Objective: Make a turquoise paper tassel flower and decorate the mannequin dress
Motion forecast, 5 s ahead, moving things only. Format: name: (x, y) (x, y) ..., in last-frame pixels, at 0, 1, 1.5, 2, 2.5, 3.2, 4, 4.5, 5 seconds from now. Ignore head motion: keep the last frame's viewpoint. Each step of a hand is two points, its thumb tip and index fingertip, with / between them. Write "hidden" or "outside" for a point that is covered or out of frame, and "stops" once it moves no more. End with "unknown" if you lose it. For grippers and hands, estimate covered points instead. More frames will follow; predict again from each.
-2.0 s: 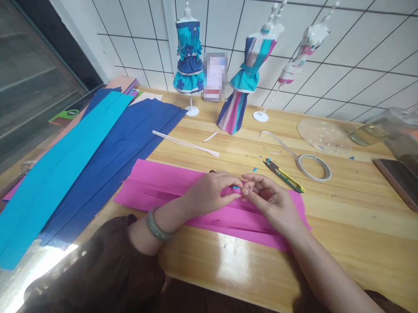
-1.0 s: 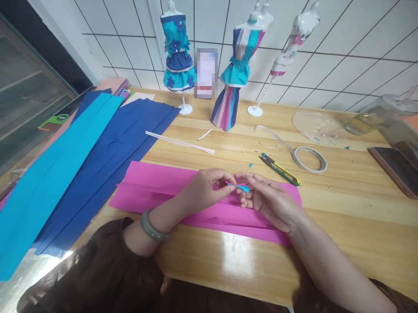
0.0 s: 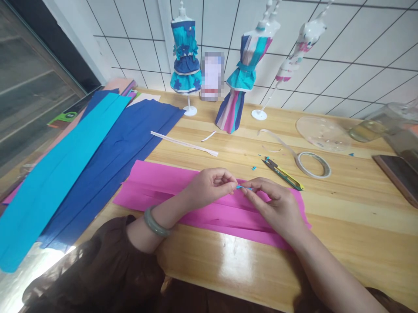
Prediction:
small turquoise and pink paper tassel: (240, 187) (239, 185) (239, 186) (241, 186) (241, 186) (238, 183) (238, 182) (238, 182) (234, 180)
left hand: (239, 188)/(238, 187) (239, 188)/(238, 185) (239, 188)/(238, 186) (239, 188)/(239, 185) (240, 188)/(239, 185) (241, 190)/(240, 185) (241, 188)/(238, 186) (242, 189)/(239, 185) (236, 181)/(232, 181)
right hand: (245, 191)/(241, 191) (241, 191)/(238, 185) (242, 192)/(238, 183) (242, 192)/(240, 182) (244, 192)/(241, 187) (244, 191)/(240, 189) (243, 190)/(239, 188) (243, 190)/(240, 188) (274, 174)/(271, 170)

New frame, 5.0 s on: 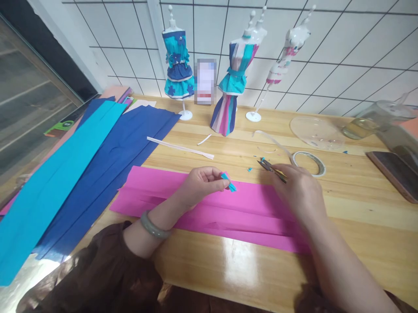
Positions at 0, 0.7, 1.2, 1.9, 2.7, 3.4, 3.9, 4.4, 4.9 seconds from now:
small turquoise and pink paper tassel: (229, 183) (229, 183) (225, 178) (227, 181) (231, 188) (233, 191) (234, 192) (227, 179) (221, 171)
black and yellow thread snips: (276, 172) (244, 186) (247, 180) (251, 189) (238, 192) (240, 192) (240, 191) (250, 183) (245, 186)
left hand: (231, 183)/(227, 183) (231, 184)/(229, 183) (225, 179)/(226, 175) (229, 182)/(227, 181) (233, 191)/(230, 187) (233, 194)/(232, 189) (235, 194)/(232, 190) (226, 180)/(223, 178) (221, 171)/(219, 171)
right hand: (269, 175)/(266, 171) (246, 185)/(236, 183) (247, 181)/(242, 179) (250, 178)/(243, 186) (240, 193)/(231, 186) (240, 193)/(229, 185) (241, 191)/(231, 190) (253, 181)/(242, 184) (245, 187)/(237, 189)

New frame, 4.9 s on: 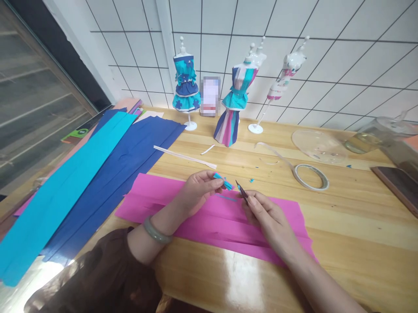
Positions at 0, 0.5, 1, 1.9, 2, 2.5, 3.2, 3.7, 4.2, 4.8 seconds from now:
small turquoise and pink paper tassel: (223, 182) (235, 198) (235, 202) (237, 207) (237, 208) (236, 207) (234, 200) (232, 205) (234, 188) (236, 192)
black and yellow thread snips: (246, 197) (261, 206) (244, 201) (240, 203) (240, 203) (248, 203) (259, 206) (244, 209) (250, 191) (244, 194)
left hand: (223, 182)/(222, 182) (237, 202)/(233, 200) (235, 203)/(233, 199) (236, 210)/(236, 204) (236, 210)/(236, 204) (236, 209)/(234, 204) (237, 206)/(236, 202) (231, 206)/(238, 207) (233, 193)/(235, 193) (234, 196)/(237, 195)
right hand: (246, 198)/(239, 200) (237, 205)/(236, 199) (245, 203)/(235, 201) (241, 208)/(234, 209) (241, 207)/(234, 210) (249, 200)/(242, 210) (241, 207)/(240, 212) (244, 213)/(238, 211) (252, 196)/(241, 192) (247, 199)/(235, 196)

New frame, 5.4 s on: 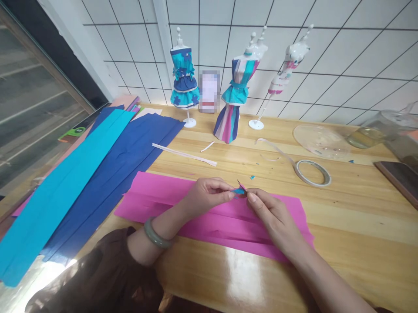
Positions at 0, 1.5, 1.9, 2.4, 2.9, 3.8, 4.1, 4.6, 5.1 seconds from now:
small turquoise and pink paper tassel: (238, 191) (238, 192) (238, 193) (239, 200) (239, 196) (236, 195) (235, 194) (230, 201) (231, 204)
black and yellow thread snips: (246, 192) (247, 195) (266, 187) (259, 202) (265, 197) (266, 204) (263, 203) (242, 198) (244, 206)
left hand: (235, 195)/(238, 194) (237, 197)/(238, 195) (237, 197)/(238, 196) (236, 202)/(239, 204) (236, 198)/(236, 198) (241, 201)/(235, 196) (240, 199)/(235, 197) (229, 200)/(233, 201) (228, 208)/(231, 210)
right hand: (248, 196)/(237, 196) (248, 198)/(239, 203) (271, 183)/(258, 193) (238, 205)/(236, 196) (246, 199)/(245, 201) (243, 200)/(242, 198) (240, 200)/(239, 198) (244, 204)/(241, 202) (241, 209)/(236, 204)

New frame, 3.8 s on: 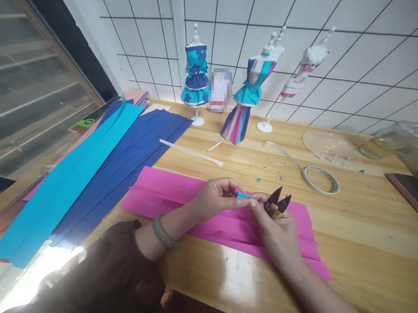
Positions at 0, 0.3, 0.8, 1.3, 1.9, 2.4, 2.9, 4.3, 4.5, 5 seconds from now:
small turquoise and pink paper tassel: (244, 196) (242, 195) (236, 201) (237, 204) (237, 206) (231, 188) (222, 173) (234, 186) (240, 194) (238, 195)
black and yellow thread snips: (276, 207) (273, 206) (250, 200) (251, 207) (251, 206) (283, 183) (293, 190) stops
left hand: (249, 203)/(242, 197) (248, 200)/(243, 198) (236, 201)/(239, 202) (234, 208)/(236, 210) (233, 210)/(237, 211) (235, 190)/(231, 189) (226, 173)/(224, 174) (236, 188)/(234, 186) (243, 199)/(241, 195) (244, 202)/(245, 190)
right hand: (250, 201)/(249, 199) (247, 201)/(246, 199) (251, 206)/(247, 203) (248, 211)/(242, 206) (249, 211)/(244, 207) (277, 185)/(281, 181) (240, 202)/(233, 197) (245, 201)/(243, 187) (242, 205)/(238, 198) (249, 204)/(243, 201)

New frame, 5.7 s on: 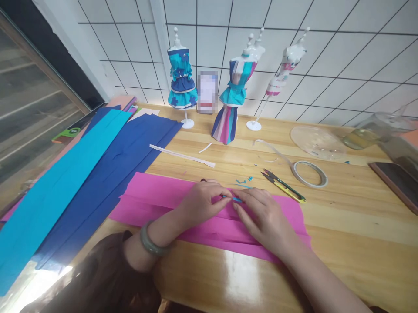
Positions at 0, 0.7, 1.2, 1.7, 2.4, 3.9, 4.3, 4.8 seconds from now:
right hand: (238, 206)/(231, 194) (238, 204)/(233, 201) (241, 203)/(234, 195) (236, 205)/(234, 187) (242, 201)/(236, 201) (244, 204)/(233, 200) (238, 204)/(233, 192) (240, 203)/(234, 201)

